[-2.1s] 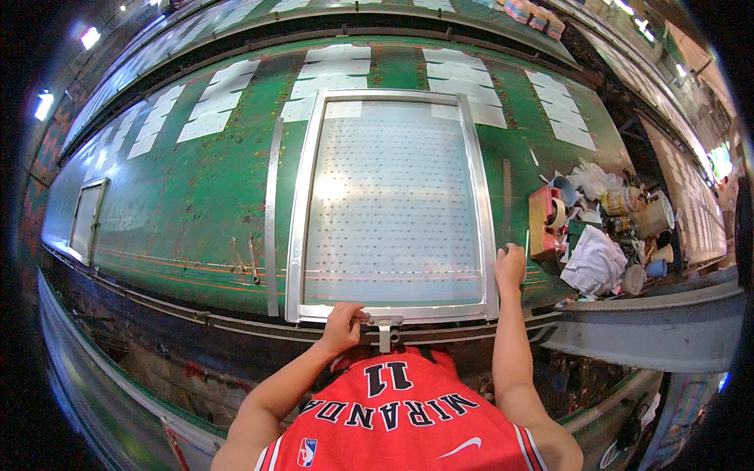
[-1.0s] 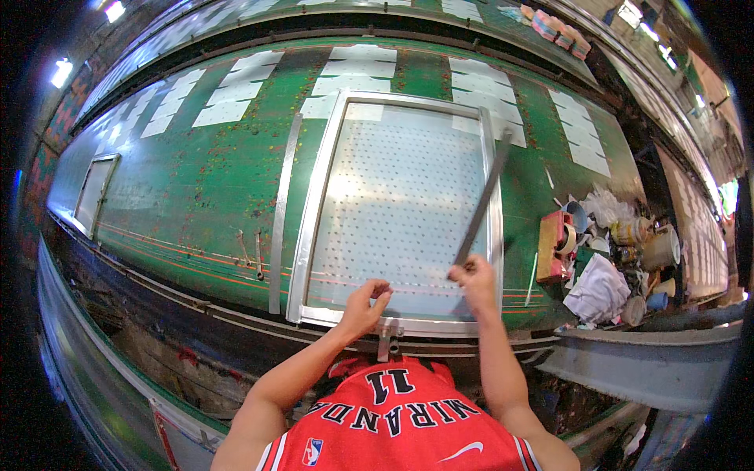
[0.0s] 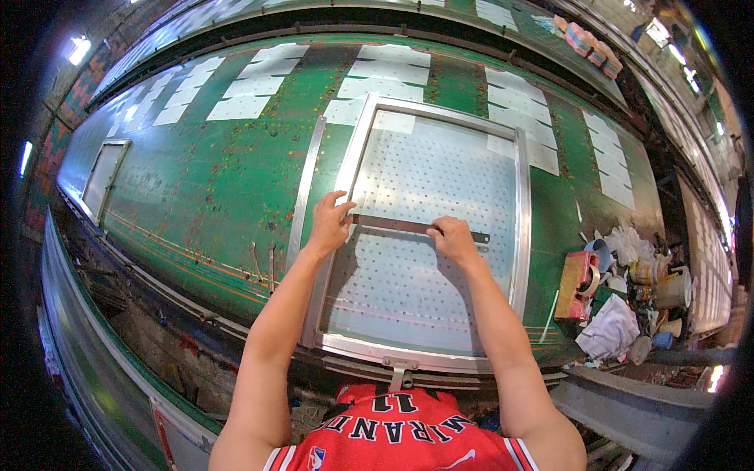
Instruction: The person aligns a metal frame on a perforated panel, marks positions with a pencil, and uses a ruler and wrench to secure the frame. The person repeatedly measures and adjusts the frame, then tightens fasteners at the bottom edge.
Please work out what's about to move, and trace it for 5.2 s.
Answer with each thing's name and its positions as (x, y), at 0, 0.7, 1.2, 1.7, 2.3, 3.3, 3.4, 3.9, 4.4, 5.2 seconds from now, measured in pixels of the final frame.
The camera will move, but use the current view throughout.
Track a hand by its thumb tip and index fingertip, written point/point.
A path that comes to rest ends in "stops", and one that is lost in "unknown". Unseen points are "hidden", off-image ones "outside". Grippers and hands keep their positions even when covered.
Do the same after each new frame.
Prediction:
short steel ruler: (419, 228) (415, 228) (415, 229) (415, 229) (414, 228) (423, 217) (436, 215) (468, 237) (455, 240) (456, 239)
left hand: (349, 220)/(354, 206) (350, 221)/(354, 211) (351, 221)/(355, 212) (349, 221)/(354, 212) (348, 221)/(351, 210) (376, 238)/(372, 222) (402, 252)/(399, 237) (437, 273)/(435, 263) (419, 263)/(414, 251) (412, 239)/(417, 227)
right hand: (428, 231)/(434, 229) (417, 231)/(422, 224) (416, 232)/(422, 225) (415, 232)/(422, 226) (416, 231)/(424, 227) (439, 233)/(445, 235) (445, 234)/(448, 236) (452, 251)/(454, 251) (467, 255)/(466, 256) (502, 258)/(507, 249)

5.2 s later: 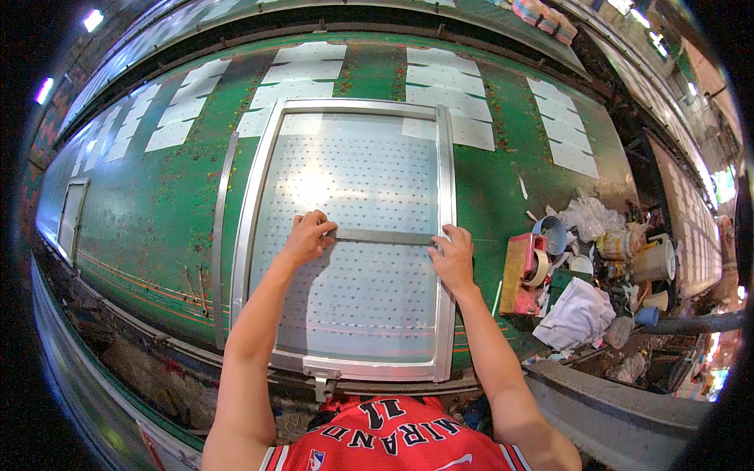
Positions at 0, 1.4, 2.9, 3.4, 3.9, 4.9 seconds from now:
short steel ruler: (376, 237) (378, 234) (379, 224) (379, 224) (372, 216) (183, 243)
left hand: (331, 242)/(335, 230) (336, 242)/(342, 229) (337, 234)/(344, 219) (337, 234)/(344, 219) (326, 230)/(331, 216) (192, 281)/(182, 271)

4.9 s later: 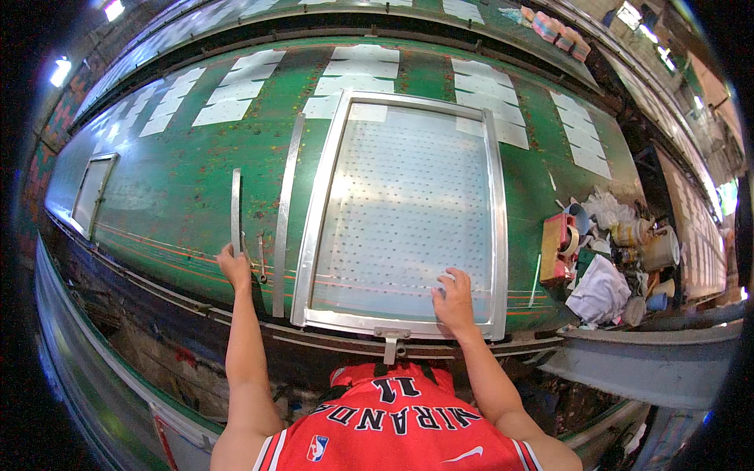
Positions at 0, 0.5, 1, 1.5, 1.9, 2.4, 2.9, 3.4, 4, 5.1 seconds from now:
left hand: (239, 254)/(228, 244) (328, 292)/(328, 276) (376, 331)/(373, 314) (372, 324)/(370, 312) (376, 335)/(381, 324) (377, 335)/(382, 326) (378, 335)/(382, 325) (380, 335)/(383, 327) (303, 287)/(299, 274) (358, 332)/(360, 315)
right hand: (435, 292)/(441, 279) (423, 309)/(425, 302) (417, 323)/(419, 320) (419, 321)/(421, 319) (416, 330)/(416, 325) (409, 336)/(410, 331) (410, 333)/(414, 332) (408, 331)/(411, 329) (401, 322)/(410, 318) (391, 333)/(396, 331)

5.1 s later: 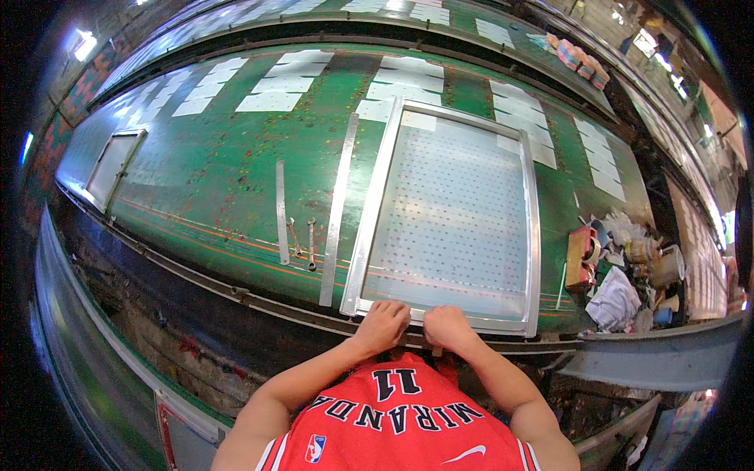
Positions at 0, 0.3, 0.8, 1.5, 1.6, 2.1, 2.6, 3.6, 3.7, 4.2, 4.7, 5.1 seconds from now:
larger steel wrench: (311, 245) (311, 245) (311, 245) (311, 245) (311, 245) (311, 245) (347, 271) (470, 308) (469, 305) (460, 300) (458, 301) (470, 314)
left hand: (402, 326)/(407, 308) (407, 326)/(409, 309) (407, 327)/(408, 310) (361, 281)/(357, 267) (330, 261)/(323, 250) (314, 255)/(304, 260) (355, 263)/(352, 269) (433, 328)/(446, 323) (426, 325)/(441, 316) (417, 333)/(427, 316) stops
right hand: (432, 329)/(436, 327) (425, 326)/(433, 326) (426, 329)/(430, 326) (429, 317)/(443, 318) (435, 310)/(448, 312) (464, 313)/(472, 317) (464, 316)/(468, 316) (473, 288)/(468, 276) (470, 288)/(471, 272) (456, 289)/(462, 267) (454, 288)/(462, 271) (477, 304)/(484, 297)

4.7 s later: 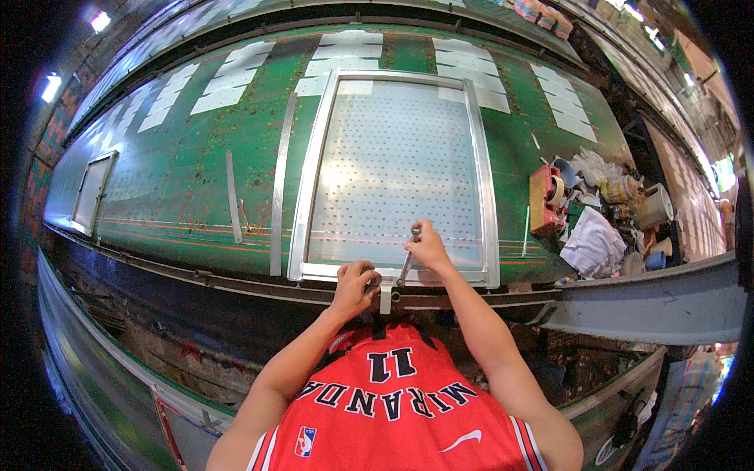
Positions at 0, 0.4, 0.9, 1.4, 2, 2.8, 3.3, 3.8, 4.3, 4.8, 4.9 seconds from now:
larger steel wrench: (409, 257) (424, 269) (425, 268) (375, 253) (376, 254) (399, 278) (402, 268) (382, 257) (371, 253) (382, 259) (389, 264)
right hand: (407, 245)/(414, 227) (434, 259)/(442, 251) (440, 249)/(442, 247) (372, 236)/(373, 226) (373, 237)/(378, 227) (416, 269)/(421, 272) (422, 262)/(421, 264) (392, 242)/(388, 239) (376, 239)/(370, 238) (387, 240)/(386, 239) (401, 245)/(401, 245)

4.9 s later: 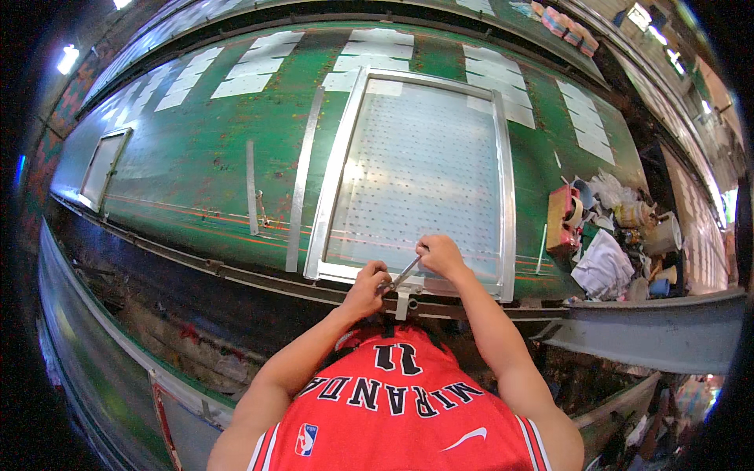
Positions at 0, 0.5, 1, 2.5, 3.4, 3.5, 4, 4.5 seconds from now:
larger steel wrench: (408, 270) (414, 276) (413, 271) (432, 276) (410, 266) (405, 264) (393, 261) (392, 260)
left hand: (384, 289)/(387, 280) (378, 289)/(387, 279) (379, 292)/(388, 281) (408, 290)/(405, 279) (382, 291)/(387, 276) stops
right hand: (419, 251)/(419, 251) (431, 263)/(432, 264) (430, 260)/(428, 263) (449, 260)/(452, 261) (423, 248)/(423, 249) (415, 248)/(416, 247) (396, 247)/(393, 240) (395, 246)/(393, 241)

